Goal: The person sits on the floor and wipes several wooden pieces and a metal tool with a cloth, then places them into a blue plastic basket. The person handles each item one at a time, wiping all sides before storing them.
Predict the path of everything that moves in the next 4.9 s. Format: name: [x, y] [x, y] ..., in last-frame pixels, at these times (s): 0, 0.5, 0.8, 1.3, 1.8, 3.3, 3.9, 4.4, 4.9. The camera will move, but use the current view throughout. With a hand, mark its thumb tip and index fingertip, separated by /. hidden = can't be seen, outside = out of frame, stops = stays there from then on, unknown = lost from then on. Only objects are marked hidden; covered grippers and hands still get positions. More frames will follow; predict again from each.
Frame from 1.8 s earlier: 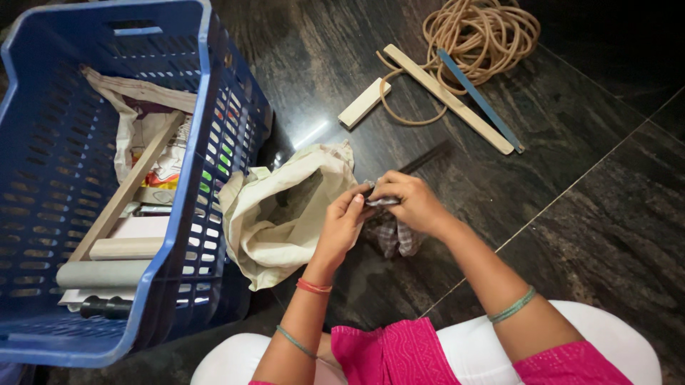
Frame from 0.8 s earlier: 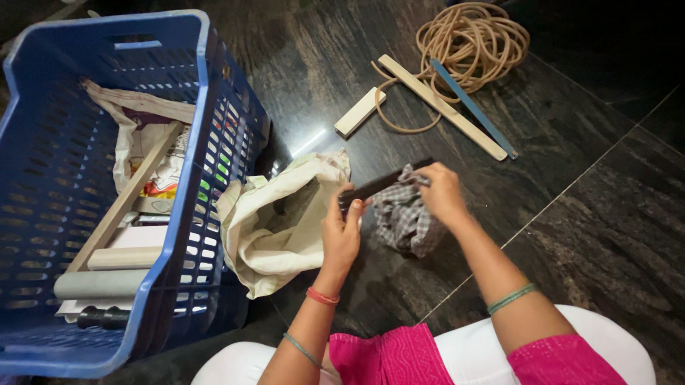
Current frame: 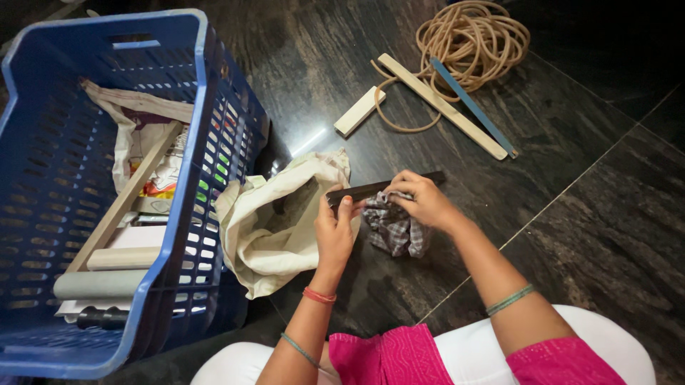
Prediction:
right hand: [392, 200]/[386, 192] [388, 199]/[384, 192] [392, 193]/[390, 179] [395, 201]/[388, 193] [396, 205]/[387, 195] [397, 183]/[400, 174] [400, 188]/[397, 178] [404, 199]/[392, 192] [395, 198]/[386, 189]

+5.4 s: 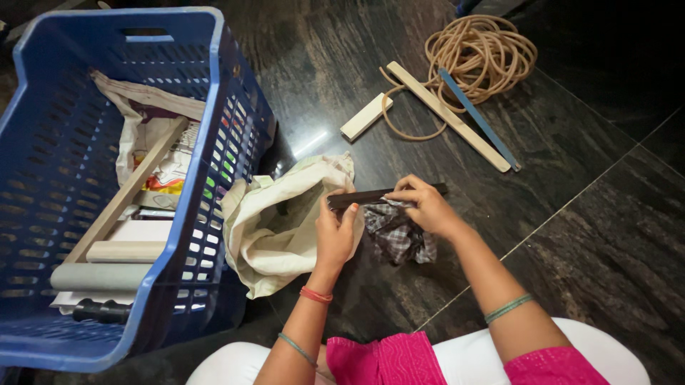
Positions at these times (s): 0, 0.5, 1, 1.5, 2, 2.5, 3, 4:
dark brown grooved strip: [385, 196] [386, 198] [389, 199] [388, 197] [388, 194] [390, 193] [386, 191] [401, 193]
grey checkered cloth: [399, 232] [396, 229] [399, 234] [414, 231] [423, 227] [426, 223] [430, 219] [386, 232]
right hand: [409, 210]/[388, 197] [403, 202]/[392, 191] [390, 208]/[387, 200] [421, 201]/[417, 192] [452, 200]/[440, 192] [461, 204]/[456, 188] [465, 192]/[464, 180] [366, 210]/[354, 197]

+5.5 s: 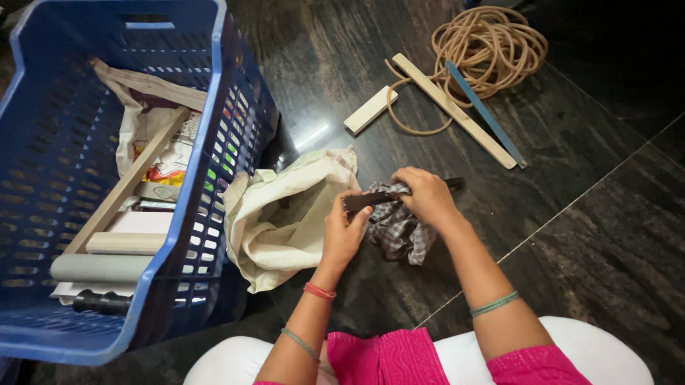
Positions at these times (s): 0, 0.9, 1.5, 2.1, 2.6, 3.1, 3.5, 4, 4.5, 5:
dark brown grooved strip: [402, 194] [393, 185] [391, 186] [391, 186] [393, 188] [394, 191] [391, 187] [391, 188] [389, 190] [395, 198]
grey checkered cloth: [401, 226] [394, 234] [400, 227] [408, 225] [416, 225] [417, 222] [407, 223] [392, 220] [396, 211] [406, 217]
left hand: [368, 209]/[360, 194] [364, 205]/[356, 190] [360, 204]/[351, 190] [359, 205]/[351, 190] [360, 206]/[352, 190] [357, 206]/[351, 191] [359, 205]/[351, 189] [365, 203]/[355, 190] [363, 198]/[352, 196] [363, 198]/[353, 216]
right hand: [399, 194]/[396, 181] [379, 204]/[372, 196] [408, 188]/[401, 179] [433, 192]/[427, 174] [451, 198]/[453, 175] [459, 198]/[456, 178] [428, 192]/[415, 179] [400, 198]/[384, 184] [396, 202]/[389, 168] [424, 195]/[434, 170]

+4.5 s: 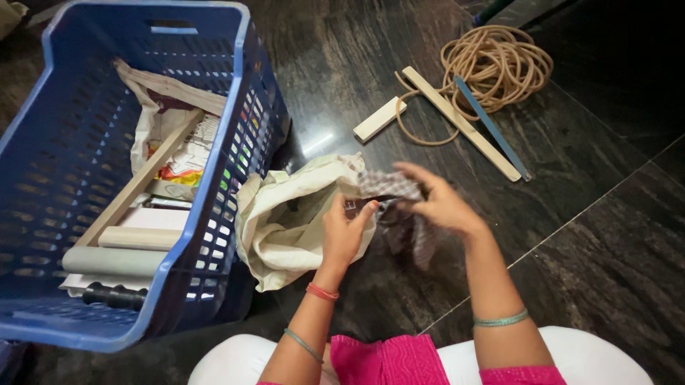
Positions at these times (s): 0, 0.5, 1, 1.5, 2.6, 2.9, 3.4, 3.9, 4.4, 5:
dark brown grooved strip: [398, 196] [404, 204] [411, 200] [397, 204] [396, 212] [393, 211] [393, 204] [402, 195] [382, 198] [324, 160]
grey checkered cloth: [404, 217] [412, 224] [383, 230] [415, 217] [419, 217] [415, 217] [395, 221] [433, 209] [447, 220] [447, 220]
left hand: [372, 203]/[361, 201] [372, 203]/[361, 221] [361, 203]/[356, 220] [355, 209]/[352, 230] [353, 225]/[354, 212] [352, 232]/[353, 208] [385, 246]/[382, 221] [351, 209]/[360, 205] [345, 198]/[356, 196] [257, 185]/[243, 163]
right hand: [404, 208]/[398, 175] [430, 203]/[441, 179] [375, 219]/[370, 200] [441, 189]/[450, 178] [458, 202]/[459, 193] [454, 202]/[452, 193] [402, 209]/[392, 193] [468, 197]/[470, 183] [417, 198]/[410, 176] [372, 195]/[376, 177]

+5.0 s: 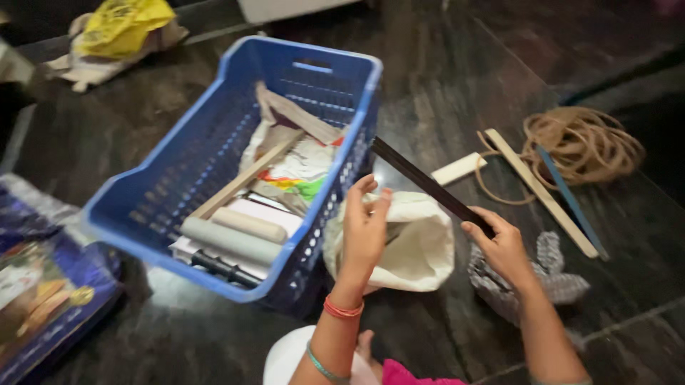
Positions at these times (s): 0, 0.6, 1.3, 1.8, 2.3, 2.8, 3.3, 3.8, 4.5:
dark brown grooved strip: [431, 186] [236, 161] [226, 176] [225, 189] [230, 178] stops
grey checkered cloth: [522, 280] [522, 280] [522, 280] [522, 280] [522, 280] [522, 280] [500, 281] [496, 280] [491, 291]
long pale wooden strip: [541, 192] [541, 192] [541, 192] [541, 192] [541, 192] [541, 192] [541, 192] [541, 192] [517, 173]
left hand: [384, 192]/[371, 174] [235, 180]/[224, 164] [231, 178]/[229, 173] [241, 182]/[244, 181] [301, 185]/[300, 181] [432, 228]/[414, 200] [470, 272]/[472, 248] [471, 266]/[472, 247] [479, 264]/[473, 245]
right hand: [463, 227]/[468, 212] [281, 182]/[269, 153] [279, 218]/[273, 199] [278, 216]/[277, 197] [304, 178]/[303, 165] [439, 222]/[437, 206] [496, 253]/[501, 245] [523, 237]/[535, 228] [533, 229]/[554, 224]

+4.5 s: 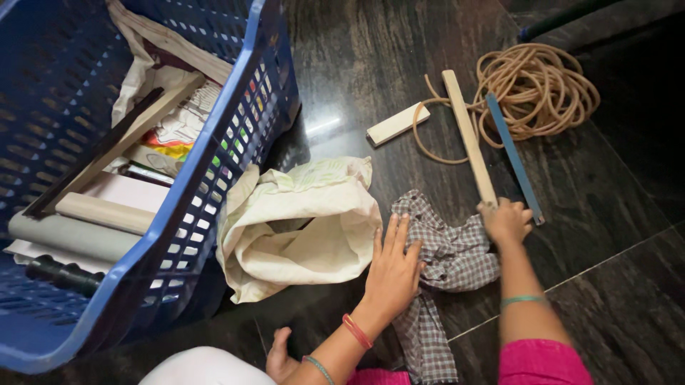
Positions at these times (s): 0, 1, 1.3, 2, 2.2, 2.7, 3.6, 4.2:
grey checkered cloth: [441, 262] [441, 262] [441, 262] [425, 278] [425, 278] [429, 262] [398, 260] [405, 259]
long pale wooden strip: [470, 142] [445, 224] [438, 222] [391, 211] [393, 208] [405, 224] [426, 240] [433, 256]
left hand: [423, 264]/[417, 241] [428, 274]/[408, 233] [453, 321]/[431, 250] [386, 233]/[385, 215] [384, 232]/[385, 217] [363, 225]/[377, 214] [378, 251]/[397, 258] [392, 270]/[386, 244]
right hand: [483, 205]/[504, 200] [447, 251]/[444, 254] [434, 251]/[434, 241] [409, 273]/[430, 230] [417, 274]/[429, 244] [471, 231]/[466, 231] [384, 277]/[393, 242] [449, 261]/[447, 231]

